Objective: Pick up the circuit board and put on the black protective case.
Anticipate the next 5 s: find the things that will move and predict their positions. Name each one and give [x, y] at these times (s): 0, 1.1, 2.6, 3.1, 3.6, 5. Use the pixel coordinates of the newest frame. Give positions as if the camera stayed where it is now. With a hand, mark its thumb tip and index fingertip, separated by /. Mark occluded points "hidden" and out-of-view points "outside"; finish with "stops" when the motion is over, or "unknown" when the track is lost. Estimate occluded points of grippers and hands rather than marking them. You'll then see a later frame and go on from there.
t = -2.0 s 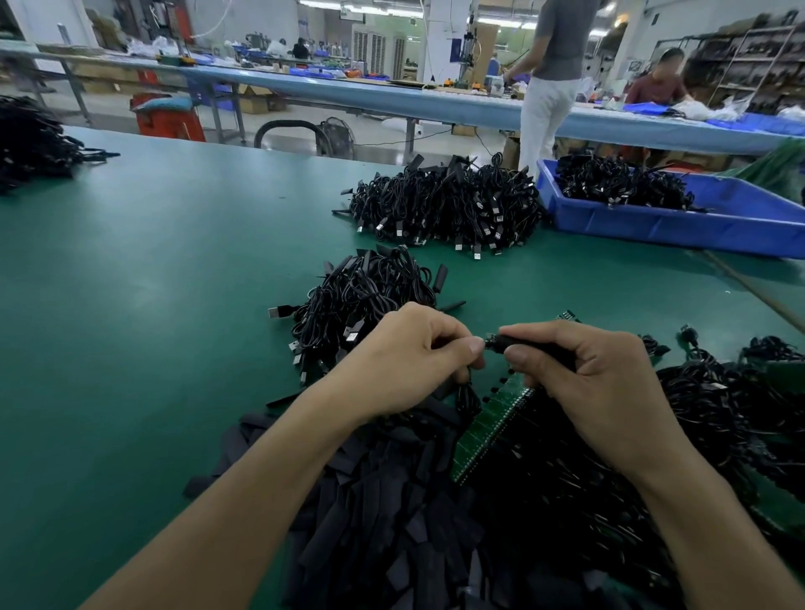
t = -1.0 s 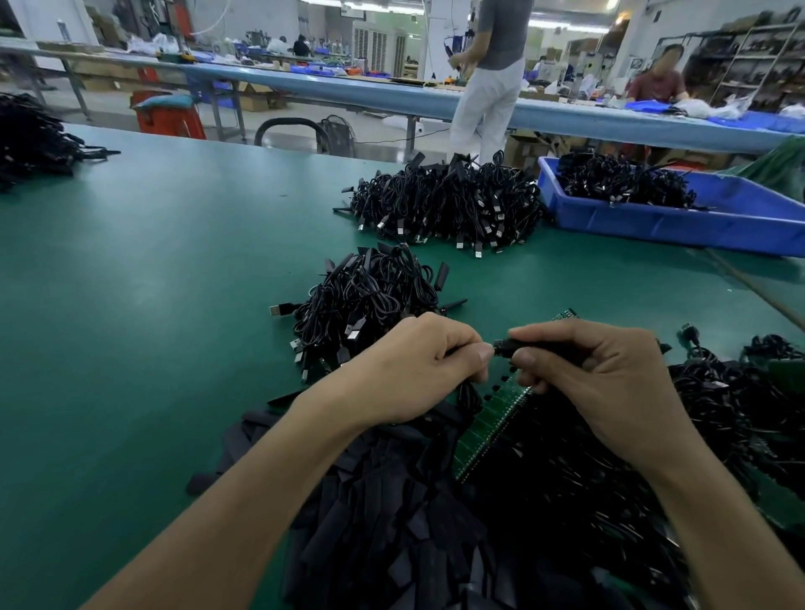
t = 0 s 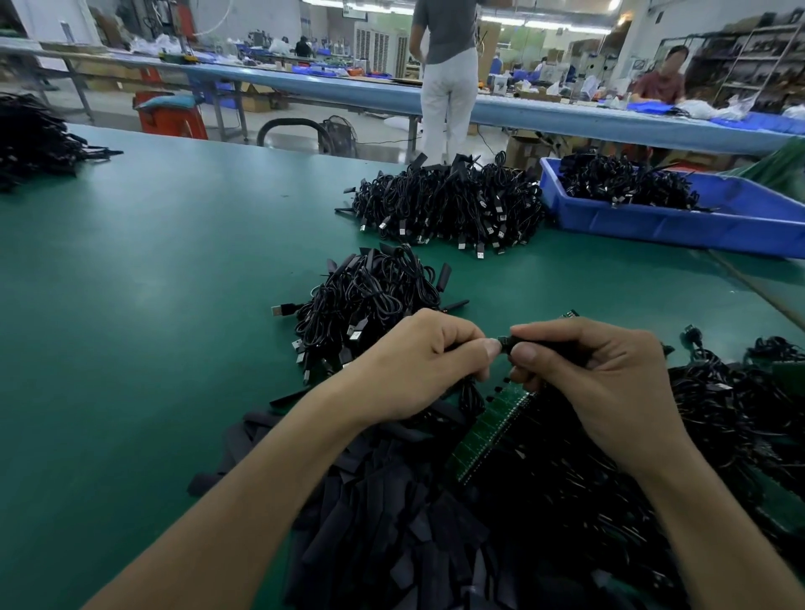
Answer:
black cable with small circuit board: [498, 345] [498, 341] [494, 326] [516, 320] [407, 274] hidden
black protective sleeve: [547, 348] [547, 347] [520, 305] [620, 269] [490, 268] hidden
short circuit board strip with cables: [572, 321] [572, 321] [572, 321] [572, 321] [572, 321] [607, 339]
left hand: [496, 339]/[479, 382] [493, 336]/[477, 378] [497, 333]/[503, 370] [504, 343]/[476, 260] [442, 272]/[415, 253] [571, 348]/[557, 353]
right hand: [518, 353]/[513, 331] [512, 348]/[511, 327] [506, 315]/[529, 280] [603, 272]/[630, 245] [598, 305]/[613, 272] [571, 345]/[569, 344]

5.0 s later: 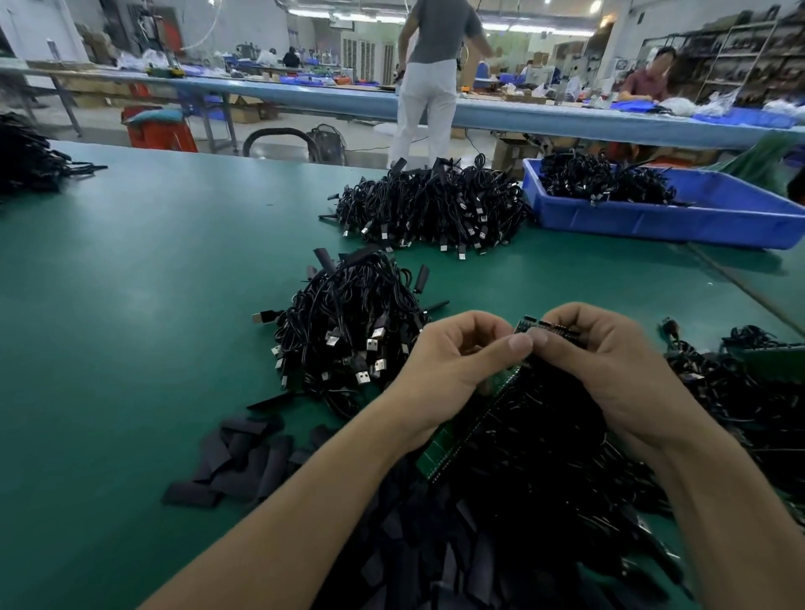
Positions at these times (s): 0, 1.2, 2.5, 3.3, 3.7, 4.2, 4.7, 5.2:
black cable with small circuit board: [523, 328] [372, 229] [427, 301] [454, 305] [456, 312] [459, 317] [460, 335] [460, 337]
black protective sleeve: hidden hidden [406, 424] [512, 314] [507, 317] [508, 321] [494, 336] [492, 338]
short circuit board strip with cables: [556, 331] [510, 341] hidden [509, 414] stops
left hand: [536, 342]/[522, 348] [358, 235]/[379, 213] [404, 296]/[421, 301] [426, 307]/[443, 307] [434, 312]/[448, 316] [434, 317]/[448, 321] [452, 331]/[444, 331] [456, 331]/[440, 358]
right hand: [531, 339]/[533, 339] [476, 350]/[464, 323] [386, 442]/[386, 430] [493, 318]/[493, 293] [489, 317]/[483, 301] [483, 324]/[482, 294] [471, 344]/[461, 321] [470, 345]/[461, 322]

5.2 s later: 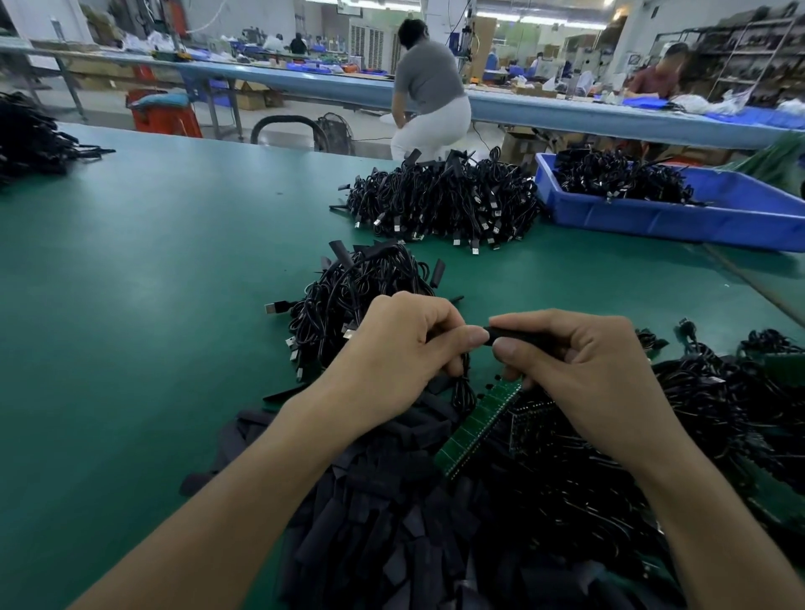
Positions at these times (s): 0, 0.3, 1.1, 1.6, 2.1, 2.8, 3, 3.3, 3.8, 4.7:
black cable with small circuit board: [485, 336] [486, 335] [484, 338] [491, 341] [491, 338] [490, 327] [488, 321] [492, 313] [484, 310] [503, 328]
black protective sleeve: [522, 338] [533, 336] [529, 336] [537, 339] [537, 339] [522, 316] [514, 301] [517, 287] [513, 286] [532, 300]
left hand: [481, 329]/[463, 357] [473, 335]/[478, 355] [475, 337]/[476, 357] [482, 343]/[484, 361] [479, 338]/[485, 357] [482, 331]/[484, 347] [485, 330]/[488, 344] [491, 320]/[498, 333] [485, 318]/[492, 331] [507, 344]/[500, 338]
right hand: [499, 345]/[490, 320] [509, 335]/[499, 326] [505, 340]/[497, 326] [512, 339]/[503, 331] [510, 339]/[503, 328] [508, 322]/[531, 266] [514, 300]/[542, 268] [510, 300]/[544, 252] [506, 305]/[544, 239] [522, 306]/[532, 285]

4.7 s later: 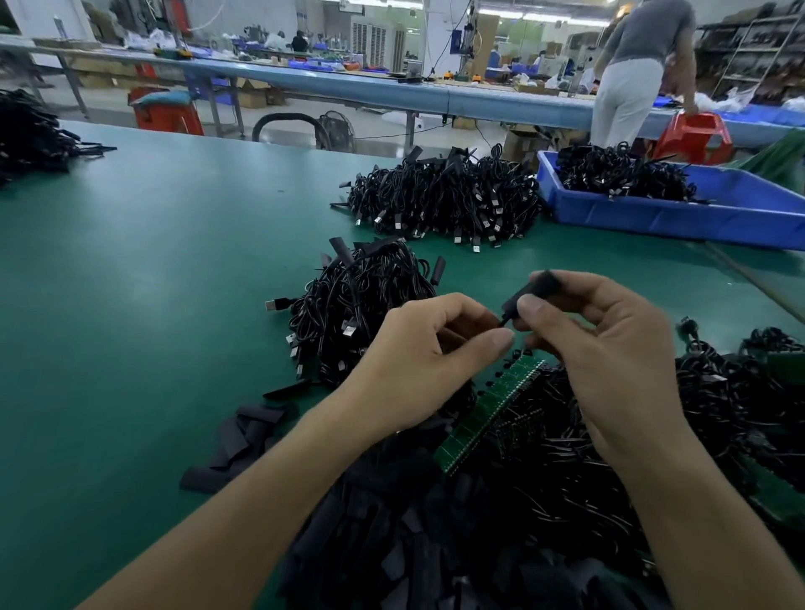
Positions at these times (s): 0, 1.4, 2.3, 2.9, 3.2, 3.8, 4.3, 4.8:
black cable with small circuit board: hidden [518, 335] [468, 306] [422, 242] [426, 268] [460, 295] [477, 306] [477, 301]
black protective sleeve: hidden hidden hidden hidden hidden [471, 351] [537, 307] [533, 317]
short circuit board strip with cables: hidden [541, 334] [596, 308] [527, 324] [508, 322] stops
left hand: [506, 339]/[498, 333] [530, 345]/[512, 351] [430, 255]/[440, 261] [413, 246]/[429, 230] [410, 270]/[432, 255] [449, 287]/[458, 287] [460, 298]/[468, 301] [459, 292]/[468, 299]
right hand: [521, 301]/[530, 279] [534, 343]/[530, 327] [603, 291]/[613, 286] [526, 321]/[495, 310] [387, 448]/[390, 414] [456, 356]/[454, 349] [511, 312]/[521, 286] [512, 311]/[508, 299]

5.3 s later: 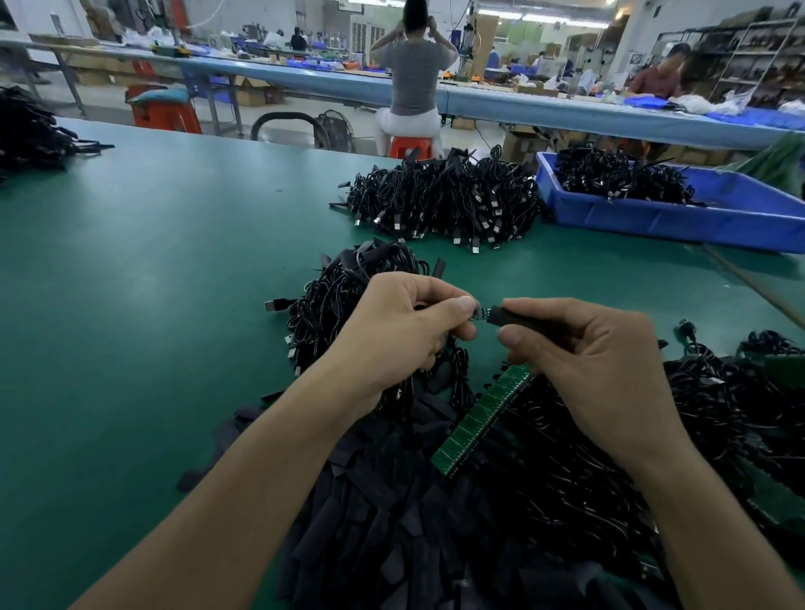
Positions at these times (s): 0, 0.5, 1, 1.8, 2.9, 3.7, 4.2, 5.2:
black cable with small circuit board: [481, 313] [490, 332] [488, 318] [492, 326] [489, 335] [481, 349] [475, 353] [406, 239]
black protective sleeve: [526, 323] [530, 339] [538, 326] [541, 332] [535, 340] [529, 284] [521, 281] [433, 201]
left hand: [465, 301]/[471, 312] [488, 327]/[474, 316] [473, 317]/[471, 310] [481, 323]/[487, 314] [480, 339]/[481, 322] [502, 317]/[483, 297] [498, 314]/[482, 300] [418, 271]/[402, 231]
right hand: [504, 332]/[503, 299] [497, 343]/[488, 324] [508, 326]/[509, 312] [516, 330]/[511, 317] [510, 341]/[505, 318] [513, 300]/[556, 245] [502, 306]/[555, 228] [543, 306]/[555, 264]

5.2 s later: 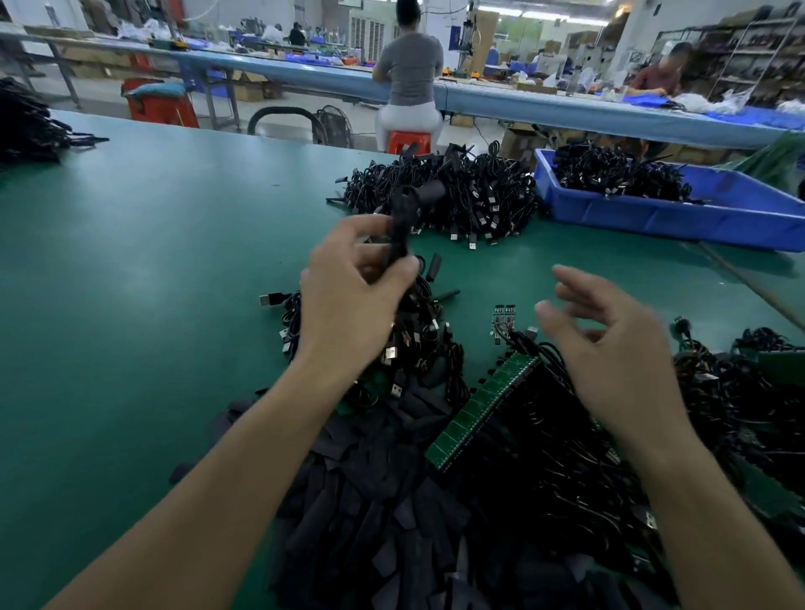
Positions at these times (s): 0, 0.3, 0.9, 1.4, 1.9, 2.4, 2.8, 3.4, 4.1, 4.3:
black cable with small circuit board: [401, 233] [361, 263] hidden hidden hidden hidden hidden hidden hidden hidden
black cable with small circuit board: [498, 321] [489, 332] [513, 297] [504, 313] [509, 306] [386, 168] [446, 258] [461, 269] [442, 250] [446, 256]
short circuit board strip with cables: [508, 321] [498, 331] [527, 297] [523, 312] [536, 306] [656, 309] hidden hidden hidden hidden
left hand: [414, 265]/[398, 224] [377, 281]/[350, 240] [505, 307]/[494, 307] [516, 334]/[501, 330] [516, 329]/[514, 329] [388, 185]/[399, 186] [426, 265]/[444, 227] [446, 272]/[455, 263] [433, 255]/[435, 247] [435, 260]/[436, 252]
right hand: [540, 301]/[552, 258] [500, 344]/[492, 335] [530, 316]/[525, 282] [525, 315]/[508, 335] [535, 305]/[516, 328] [656, 292]/[663, 280] [457, 381]/[438, 365] [411, 426]/[399, 413] [394, 423]/[380, 400] [417, 420]/[410, 418]

